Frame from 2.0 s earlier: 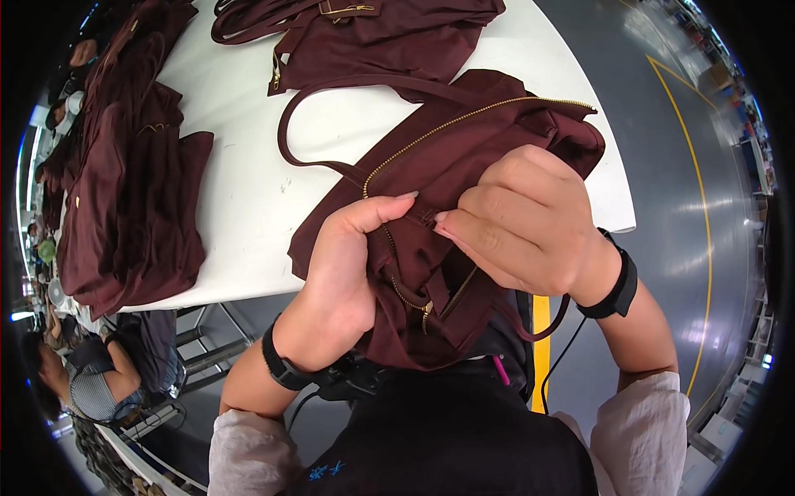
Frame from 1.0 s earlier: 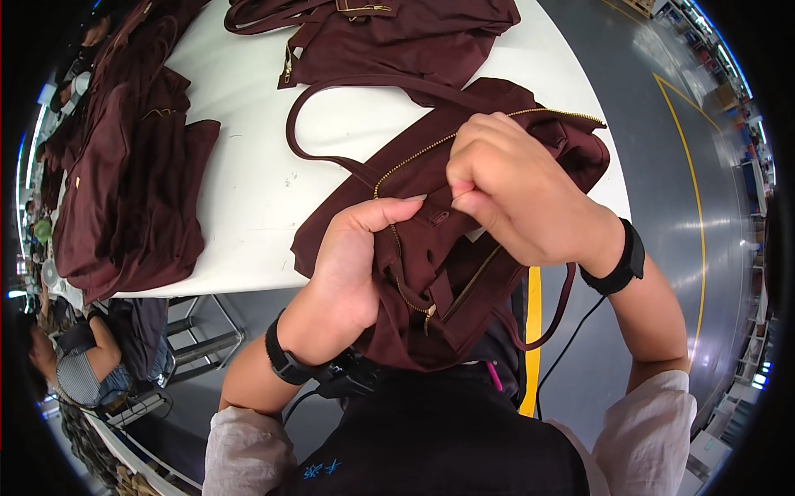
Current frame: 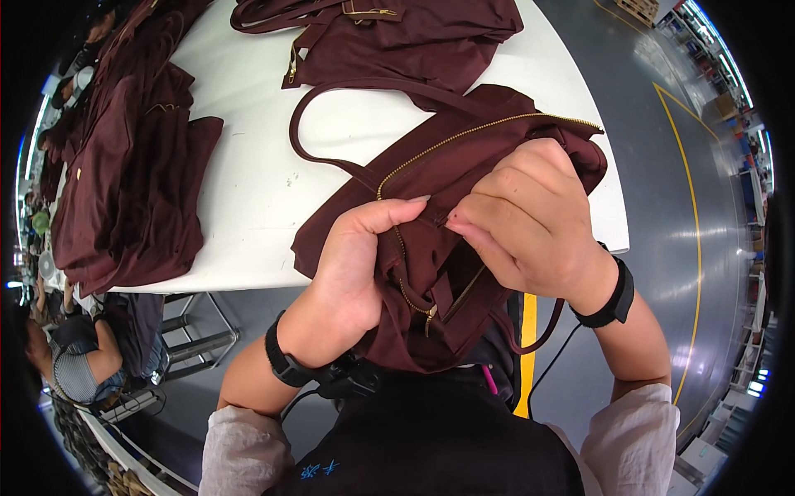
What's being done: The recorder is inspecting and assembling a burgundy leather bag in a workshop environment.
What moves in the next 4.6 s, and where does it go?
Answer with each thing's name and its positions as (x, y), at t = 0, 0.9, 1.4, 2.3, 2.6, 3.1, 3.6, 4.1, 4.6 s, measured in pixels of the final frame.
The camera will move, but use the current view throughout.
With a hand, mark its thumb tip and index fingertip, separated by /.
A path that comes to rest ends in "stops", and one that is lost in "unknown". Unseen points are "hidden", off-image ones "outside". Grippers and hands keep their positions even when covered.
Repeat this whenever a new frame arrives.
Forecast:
burgundy tote bag with gold zipper: (447, 221) (445, 207) (454, 202) (458, 178) (455, 184) (442, 179) (434, 185) (439, 219) (435, 210)
left hand: (414, 200)/(434, 200) (413, 193)/(432, 195) (423, 206)/(437, 210) (330, 105)/(361, 99) (324, 113)/(352, 107) (293, 116)/(322, 98) (279, 137)/(316, 108) (263, 226)/(243, 168) (420, 415)/(415, 337)
right hand: (460, 226)/(468, 215) (476, 216)/(486, 213) (464, 234)/(466, 228) (466, 280)/(483, 254) (413, 299)/(409, 251) (459, 330)/(444, 264) (464, 326)/(458, 292) (460, 316)/(471, 337) (432, 302)/(438, 314)

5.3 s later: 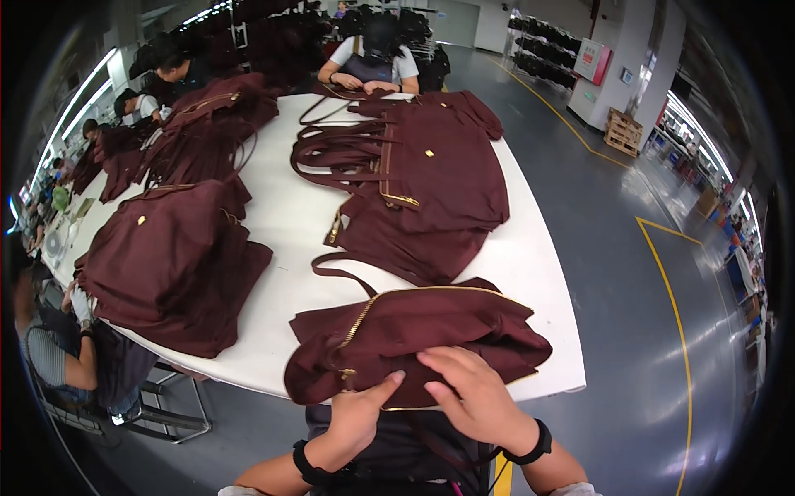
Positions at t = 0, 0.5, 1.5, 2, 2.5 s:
left hand: (399, 374)/(386, 352) (402, 392)/(399, 363) (388, 389)/(386, 361) (400, 397)/(393, 362) (401, 394)/(399, 365)
right hand: (431, 386)/(425, 357) (441, 366)/(430, 343) (430, 382)/(433, 368) stops

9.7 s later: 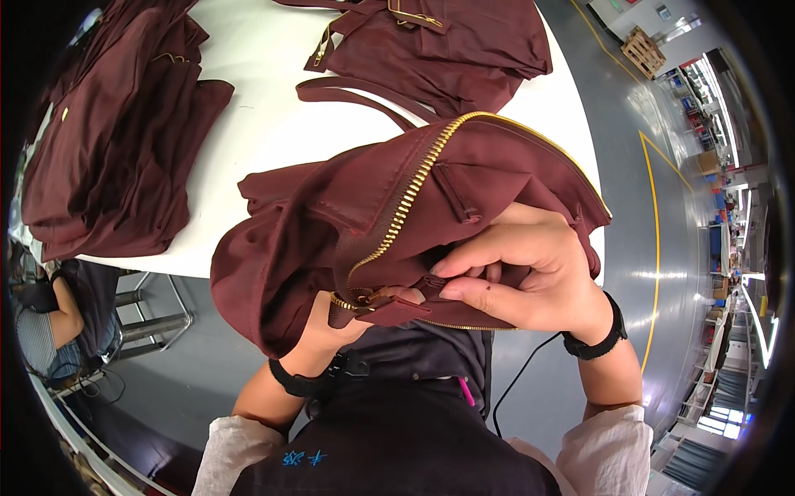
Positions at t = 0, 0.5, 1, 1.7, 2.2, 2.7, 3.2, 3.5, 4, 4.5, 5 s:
left hand: (409, 287)/(414, 257) (408, 294)/(411, 250) (411, 306)/(402, 227) (416, 301)/(407, 240) (413, 294)/(414, 238) (419, 296)/(417, 235) (423, 302)/(415, 239) (417, 297)/(411, 228) (414, 296)/(405, 231) (412, 292)/(402, 232) (414, 290)/(410, 234)
right hand: (456, 289)/(446, 270) (452, 295)/(455, 281) (463, 286)/(466, 284) (465, 284)/(463, 278) (441, 293)/(453, 280) (446, 288)/(450, 279) (445, 291)/(450, 281) (462, 291)/(463, 281) (447, 293)/(445, 279) (450, 290)/(451, 276) (452, 288)/(454, 281)

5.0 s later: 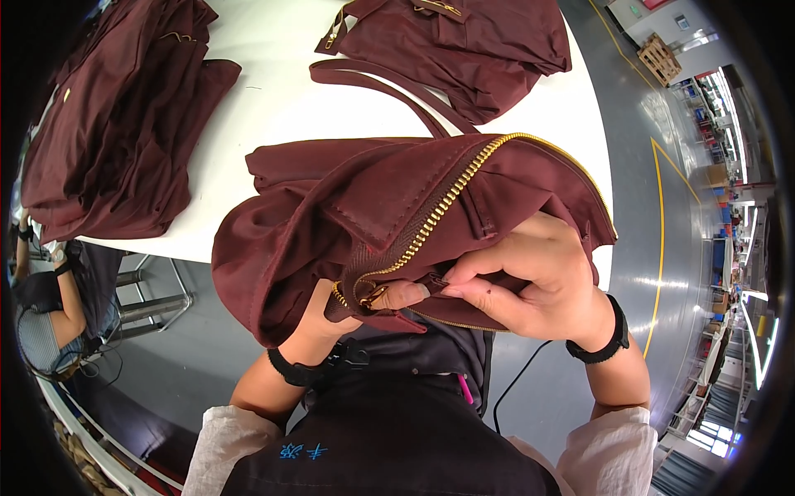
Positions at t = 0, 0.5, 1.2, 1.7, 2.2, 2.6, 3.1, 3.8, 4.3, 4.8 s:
burgundy tote bag with gold zipper: (407, 223) (406, 224) (408, 226) (403, 225) (406, 224) (404, 223) (407, 220) (423, 217) (435, 228) (423, 222)
left hand: (420, 287)/(420, 228) (423, 289)/(417, 232) (425, 294)/(424, 225) (419, 292)/(417, 237) (416, 286)/(417, 228) (417, 287)/(419, 223) (419, 287)/(423, 217) (358, 276)/(332, 188) (327, 296)/(322, 224) (324, 287)/(323, 221)
right hand: (461, 288)/(464, 281) (455, 292)/(467, 282) (453, 282)/(465, 279) (465, 282)/(470, 272) (456, 287)/(461, 283) (454, 284)/(457, 279) (458, 281)/(457, 276) (532, 297)/(531, 278) (531, 295)/(540, 247) (468, 312)/(493, 260)

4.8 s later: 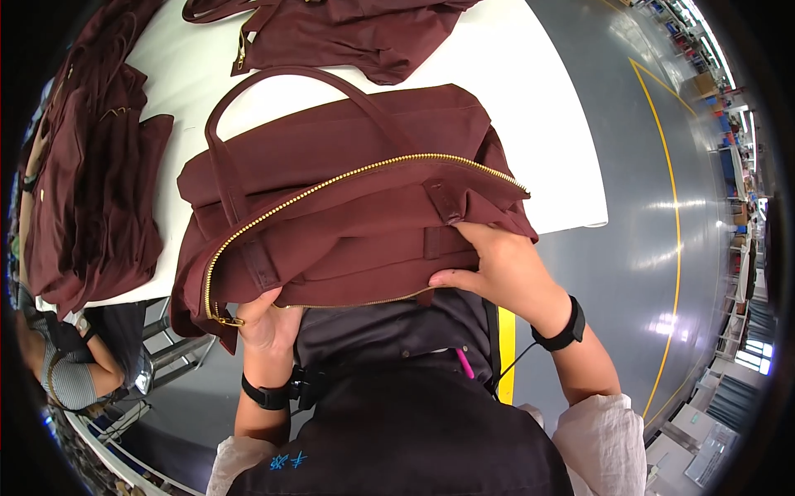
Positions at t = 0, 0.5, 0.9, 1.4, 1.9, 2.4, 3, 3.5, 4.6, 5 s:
burgundy tote bag with gold zipper: (354, 201) (344, 211) (345, 211) (340, 215) (342, 196) (280, 78) (367, 60) (328, 53) (74, 213) (60, 246)
left hand: (274, 289)/(263, 228) (249, 286)/(242, 232) unknown
right hand: (434, 282)/(449, 219) (429, 264)/(438, 236) (431, 266)/(440, 248) (449, 269)/(448, 234) (472, 295)/(437, 280) (470, 171)/(483, 162) unknown

